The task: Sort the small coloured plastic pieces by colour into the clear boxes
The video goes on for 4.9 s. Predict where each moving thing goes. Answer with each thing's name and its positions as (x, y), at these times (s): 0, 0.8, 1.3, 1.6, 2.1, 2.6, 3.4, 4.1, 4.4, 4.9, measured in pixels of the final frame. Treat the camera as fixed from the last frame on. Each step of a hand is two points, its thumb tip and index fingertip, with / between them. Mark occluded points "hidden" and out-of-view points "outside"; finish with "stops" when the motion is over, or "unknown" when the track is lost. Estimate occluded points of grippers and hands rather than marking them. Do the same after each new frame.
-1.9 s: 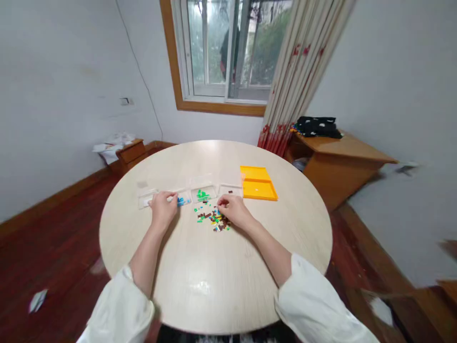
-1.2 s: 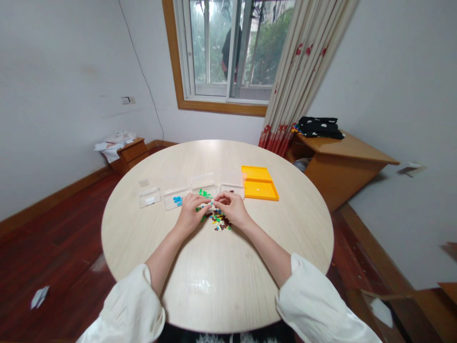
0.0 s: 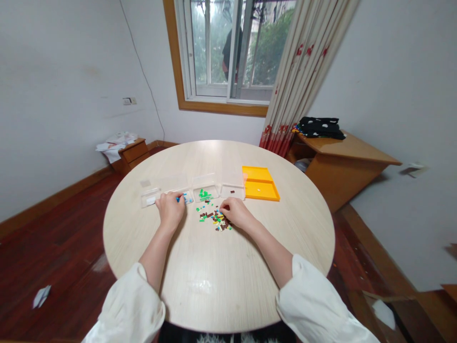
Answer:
small blue plastic piece: (220, 211) (214, 201) (212, 203) (189, 194) hidden hidden hidden hidden hidden hidden
small blue plastic piece: hidden hidden hidden hidden (220, 211) (218, 203) (213, 204) (184, 195) hidden hidden
left hand: (182, 196)/(185, 197) (210, 206)/(213, 203) (208, 205)/(210, 206) (188, 195)/(191, 196) (184, 196)/(186, 195) (202, 201)/(204, 200) (212, 207)/(213, 208) (184, 195)/(185, 197) (183, 196)/(185, 197) (212, 207)/(213, 206)
right hand: (222, 210)/(219, 213) (216, 203)/(215, 202) (216, 204)/(215, 203) (222, 210)/(221, 211) (222, 210)/(221, 213) (220, 203)/(218, 205) (215, 206)/(215, 204) (219, 210)/(215, 213) (221, 206)/(216, 209) (216, 205)/(215, 203)

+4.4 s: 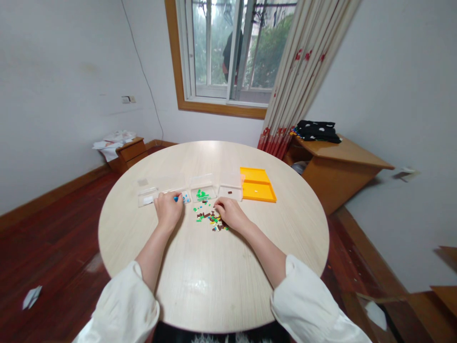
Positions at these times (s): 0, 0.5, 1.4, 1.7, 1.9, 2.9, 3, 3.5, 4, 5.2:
small blue plastic piece: (215, 208) (211, 201) (201, 199) (190, 195) (184, 195) hidden hidden hidden hidden hidden
small blue plastic piece: hidden hidden hidden hidden hidden (225, 210) (225, 210) (219, 198) (209, 202) (185, 196)
left hand: (181, 195)/(182, 197) (209, 207)/(211, 206) (201, 201)/(201, 201) (190, 197)/(190, 197) (184, 195)/(185, 196) (180, 196)/(182, 196) (180, 196)/(182, 196) (193, 196)/(196, 196) (209, 206)/(212, 204) (184, 197)/(186, 197)
right hand: (218, 207)/(213, 209) (213, 205)/(213, 204) (223, 199)/(219, 198) (231, 201)/(225, 201) (230, 202)/(225, 202) (229, 209)/(224, 211) (228, 208)/(223, 209) (220, 199)/(218, 190) (212, 205)/(215, 187) (211, 219)/(207, 221)

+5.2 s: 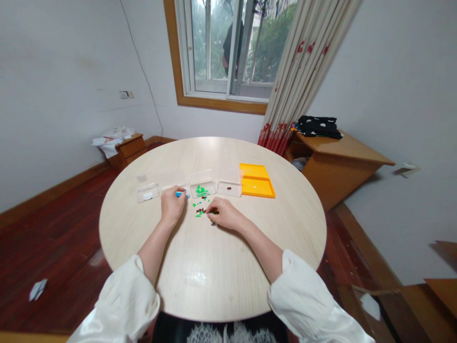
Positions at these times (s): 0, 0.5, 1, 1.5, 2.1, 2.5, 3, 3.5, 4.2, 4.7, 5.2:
small blue plastic piece: hidden hidden (209, 211) (209, 201) (210, 200) (207, 199) (183, 190) hidden hidden hidden hidden
left hand: (184, 193)/(185, 193) (181, 191)/(183, 191) (180, 191)/(182, 191) (181, 190)/(181, 193) (208, 203)/(210, 202) (204, 200)/(207, 201) (183, 191)/(183, 193) (179, 192)/(181, 191) (186, 192)/(189, 192) (205, 202)/(206, 202) (205, 201)/(207, 200)
right hand: (210, 214)/(207, 216) (212, 213)/(208, 214) (213, 212)/(209, 214) (213, 204)/(210, 207) (212, 202)/(210, 201) (213, 203)/(208, 202) (209, 206)/(204, 204) (203, 209)/(200, 213) (211, 206)/(206, 208) (211, 200)/(204, 192) (209, 198)/(204, 193)

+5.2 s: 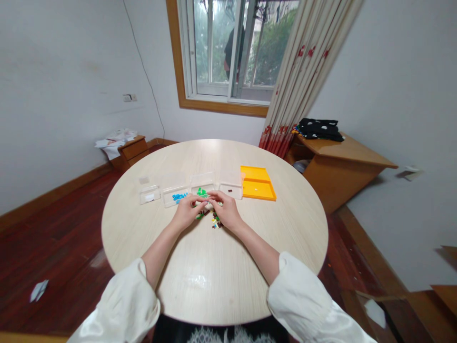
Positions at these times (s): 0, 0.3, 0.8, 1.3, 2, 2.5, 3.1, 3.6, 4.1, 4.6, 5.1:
small blue plastic piece: (208, 200) (189, 191) hidden hidden hidden hidden hidden hidden hidden hidden hidden
small blue plastic piece: hidden hidden hidden hidden hidden (216, 206) (208, 200) (198, 196) (183, 191) hidden hidden
left hand: (206, 203)/(208, 203) (189, 195)/(190, 195) (180, 193)/(182, 194) (180, 194)/(182, 194) (179, 193)/(182, 193) (185, 192)/(187, 193) (207, 202)/(207, 206) (199, 195)/(200, 197) (181, 192)/(183, 192) stops
right hand: (210, 200)/(205, 195) (215, 203)/(207, 202) (215, 205)/(206, 201) (217, 205)/(212, 204) (217, 205)/(213, 205) (216, 205)/(216, 206) (211, 201)/(206, 201) (210, 203)/(204, 201) (210, 210)/(203, 213) (216, 216)/(210, 218) (223, 225)/(216, 228)

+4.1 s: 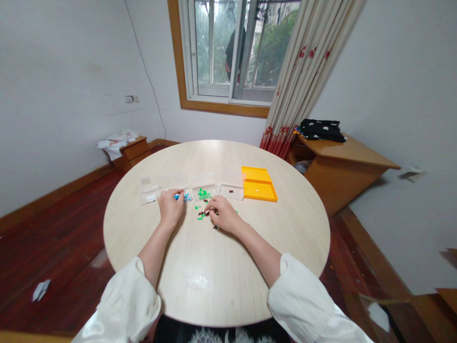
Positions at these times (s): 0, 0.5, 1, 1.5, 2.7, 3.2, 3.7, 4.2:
small blue plastic piece: (214, 228) (214, 228) (214, 228) (214, 228) (200, 197) (181, 192) hidden hidden
left hand: (182, 193)/(184, 192) (181, 193)/(183, 192) (181, 193)/(183, 192) (182, 192)/(184, 193) (200, 197)/(200, 199) (179, 194)/(181, 195) (178, 195)/(181, 195) (179, 190)/(179, 200)
right hand: (211, 211)/(204, 214) (217, 217)/(211, 219) (224, 226)/(217, 228) (218, 228)/(214, 228) (216, 200)/(212, 201) (229, 208)/(226, 209) (230, 213)/(226, 214) (229, 214)/(225, 215)

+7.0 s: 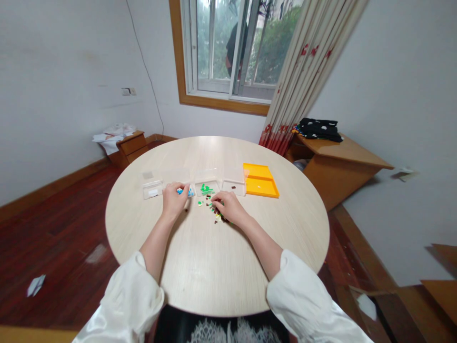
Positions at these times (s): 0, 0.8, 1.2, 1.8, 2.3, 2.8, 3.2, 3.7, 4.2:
small green plastic piece: hidden hidden (211, 206) (213, 201) (211, 195) (200, 187) hidden hidden hidden
small green plastic piece: hidden hidden hidden hidden hidden hidden (214, 201) (214, 193) (213, 192)
left hand: (187, 185)/(188, 192) (201, 192)/(202, 196) (201, 191)/(200, 197) (203, 193)/(205, 195) (207, 196)/(210, 195) (198, 188)/(203, 187) (199, 188)/(204, 186) (210, 193)/(212, 192) (210, 194)/(211, 193)
right hand: (213, 202)/(210, 204) (215, 201)/(212, 203) (214, 205)/(212, 209) (215, 202)/(214, 204) (215, 195)/(214, 197) (217, 201)/(215, 201) (216, 200)/(214, 202) (217, 195)/(215, 196) (216, 193)/(214, 194)

